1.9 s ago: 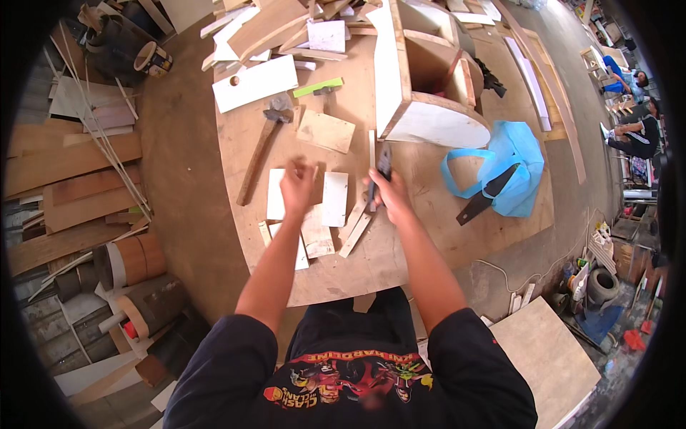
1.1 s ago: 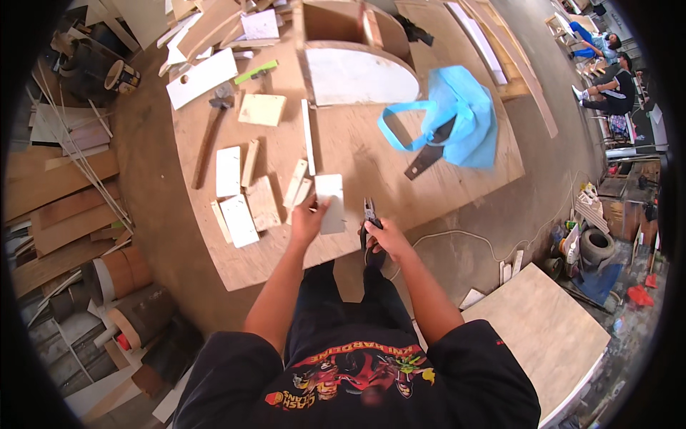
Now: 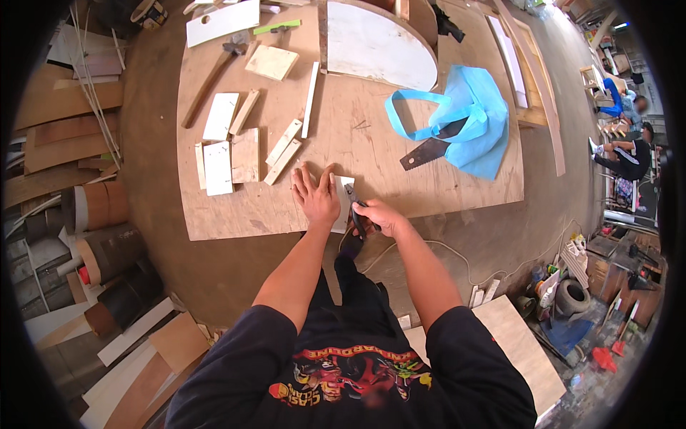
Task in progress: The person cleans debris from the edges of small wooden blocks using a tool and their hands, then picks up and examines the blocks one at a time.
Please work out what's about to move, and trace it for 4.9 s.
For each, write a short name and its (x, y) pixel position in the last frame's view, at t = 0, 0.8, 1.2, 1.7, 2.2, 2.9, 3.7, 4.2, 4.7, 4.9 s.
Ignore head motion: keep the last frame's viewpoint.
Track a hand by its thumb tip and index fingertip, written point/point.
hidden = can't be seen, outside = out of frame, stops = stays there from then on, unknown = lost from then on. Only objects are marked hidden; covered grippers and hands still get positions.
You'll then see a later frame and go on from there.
black-handled pliers: (357, 207) (355, 210) (358, 209) (360, 172) (372, 181) (352, 223) (348, 219) (352, 218) (350, 218) (343, 217)
white rectangular block: (342, 203) (344, 202) (345, 201) (344, 201) (339, 195) (334, 184) (334, 182) stops
right hand: (353, 204)/(353, 215) (350, 204)/(351, 217) (354, 205)/(355, 218) (355, 165)/(357, 180) (372, 175)/(367, 187) (348, 215)/(348, 228) (339, 218)/(343, 227) (346, 213)/(343, 228) (342, 215)/(344, 230) (334, 212)/(336, 231)

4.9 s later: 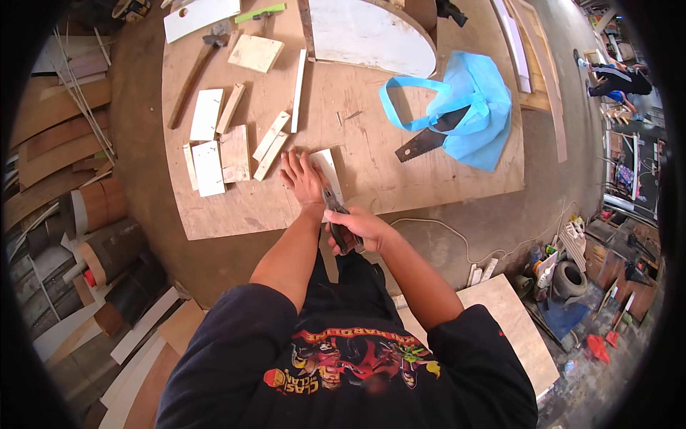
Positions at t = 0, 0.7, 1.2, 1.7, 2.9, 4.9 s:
black-handled pliers: (337, 214) (345, 175) (325, 172) (346, 226) stops
white rectangular block: (326, 174) (324, 123) stops
short wooden stick: (270, 156) (281, 146) (284, 163) (330, 201) hidden hidden
left hand: (314, 164)/(304, 152) (286, 159)/(275, 148) (289, 176)/(277, 167) (334, 213)/(321, 202) unknown
right hand: (328, 210)/(330, 228) (338, 169)/(341, 180) (319, 174)/(323, 181) (342, 223)/(342, 226) (345, 217)/(349, 225) (340, 232)/(346, 234)

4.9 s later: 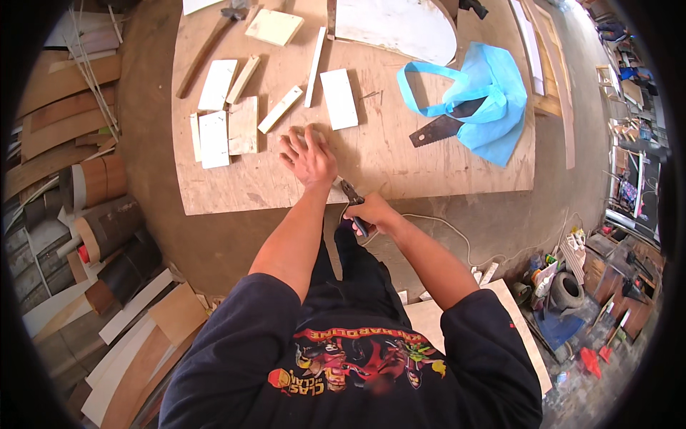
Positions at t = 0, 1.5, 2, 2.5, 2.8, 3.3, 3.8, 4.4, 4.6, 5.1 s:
black-handled pliers: (355, 204) (340, 140) (340, 166) (355, 201) (360, 215) (354, 209) (351, 208) stops
short wooden stick: (281, 109) (281, 109) (294, 103) (298, 119) (335, 181) stops
right hand: (346, 214)/(352, 218) (331, 143)/(336, 149) (330, 171)/(338, 177) (344, 203)/(350, 207) (353, 219)/(363, 223) (348, 214)/(355, 218) (344, 208)/(347, 220) stops

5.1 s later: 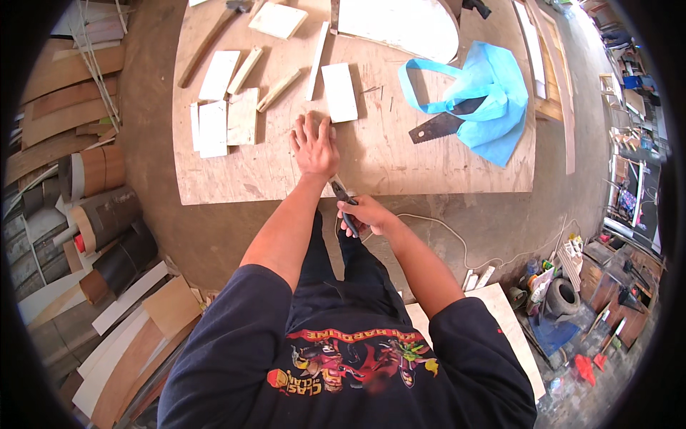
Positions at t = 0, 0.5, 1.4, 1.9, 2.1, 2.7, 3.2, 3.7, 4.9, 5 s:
black-handled pliers: (345, 205) (372, 151) (353, 139) (344, 151) (348, 160) (342, 195) (358, 198) (360, 201) (362, 210) (362, 210)
short wooden stick: (333, 179) (331, 181) (332, 78) (334, 73) stops
long white-edged wooden piece: (317, 61) (317, 61) (317, 61) (323, 50) (316, 62) (321, 182) stops
left hand: (331, 134)/(327, 118) (329, 145)/(321, 130) (323, 97)/(316, 85) (323, 82)/(311, 80) (320, 92)/(306, 87) (321, 203)/(320, 208) (310, 193)/(307, 184) (304, 185)/(306, 173) (319, 184)/(302, 170) (324, 187)/(300, 173)
right hand: (338, 202)/(342, 216) (365, 142)/(363, 160) (350, 128)/(344, 140) (341, 143)/(333, 154) (343, 152)/(336, 163) (338, 191)/(333, 200) (353, 198)/(352, 207) (355, 200)/(354, 210) (356, 217)/(359, 224) (356, 217)/(359, 224)

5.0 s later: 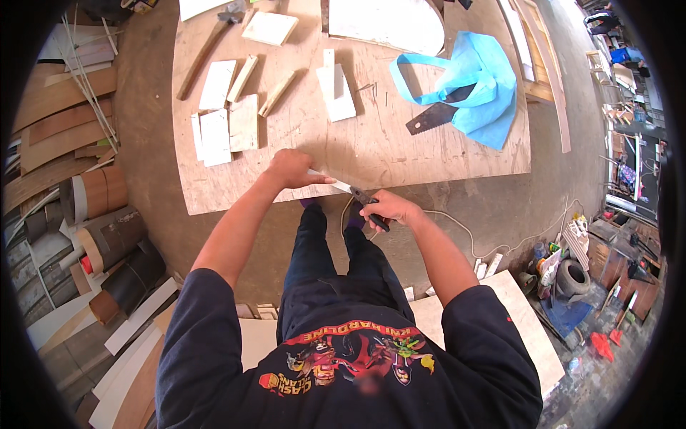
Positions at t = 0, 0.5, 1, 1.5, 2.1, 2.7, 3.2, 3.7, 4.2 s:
black-handled pliers: (368, 205) (363, 208) (364, 208) (369, 203) (378, 137) (365, 169) (372, 169) (373, 168) (360, 177)
long white-edged wooden piece: (325, 179) (319, 184) (320, 184) (325, 182) (321, 144) (320, 157) stops
left hand: (328, 185)/(304, 174) (334, 197)/(322, 189) (333, 198)/(320, 190) (335, 194)/(320, 185) (328, 154)/(317, 162) (310, 141)/(313, 144) (305, 147)/(318, 148) (301, 166)/(306, 156) (298, 163)/(305, 168)
right hand: (362, 212)/(365, 218) (360, 218)/(365, 222) (360, 217)/(369, 221) (365, 211)/(375, 214) (366, 135)/(369, 145) (351, 180)/(356, 182) (359, 180)/(366, 176) (364, 172)/(372, 166) (351, 189)/(357, 182)

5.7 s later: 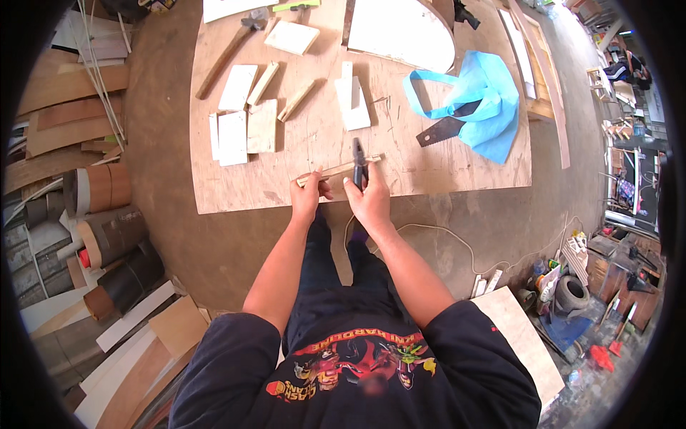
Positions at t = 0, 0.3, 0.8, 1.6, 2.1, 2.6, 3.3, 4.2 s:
black-handled pliers: (360, 163) (360, 167) (364, 167) (355, 196) (353, 202) (349, 201) (353, 196) (356, 198)
long white-edged wooden piece: (338, 169) (339, 168) (340, 170) (328, 187) (334, 180) (340, 176) (346, 171) (351, 191)
left hand: (319, 170)/(324, 181) (319, 168)/(324, 179) (317, 169)/(319, 169) (314, 163)/(319, 176) (322, 144)/(329, 169) (336, 143)/(337, 170) (340, 168)/(351, 182) (346, 191)/(358, 197)
right hand: (347, 186)/(361, 176) (346, 188)/(360, 177) (356, 186)/(367, 177) (352, 197)/(355, 202) (350, 206)/(354, 210) (347, 204)/(355, 208) (342, 211)/(362, 206) (343, 205)/(362, 213)

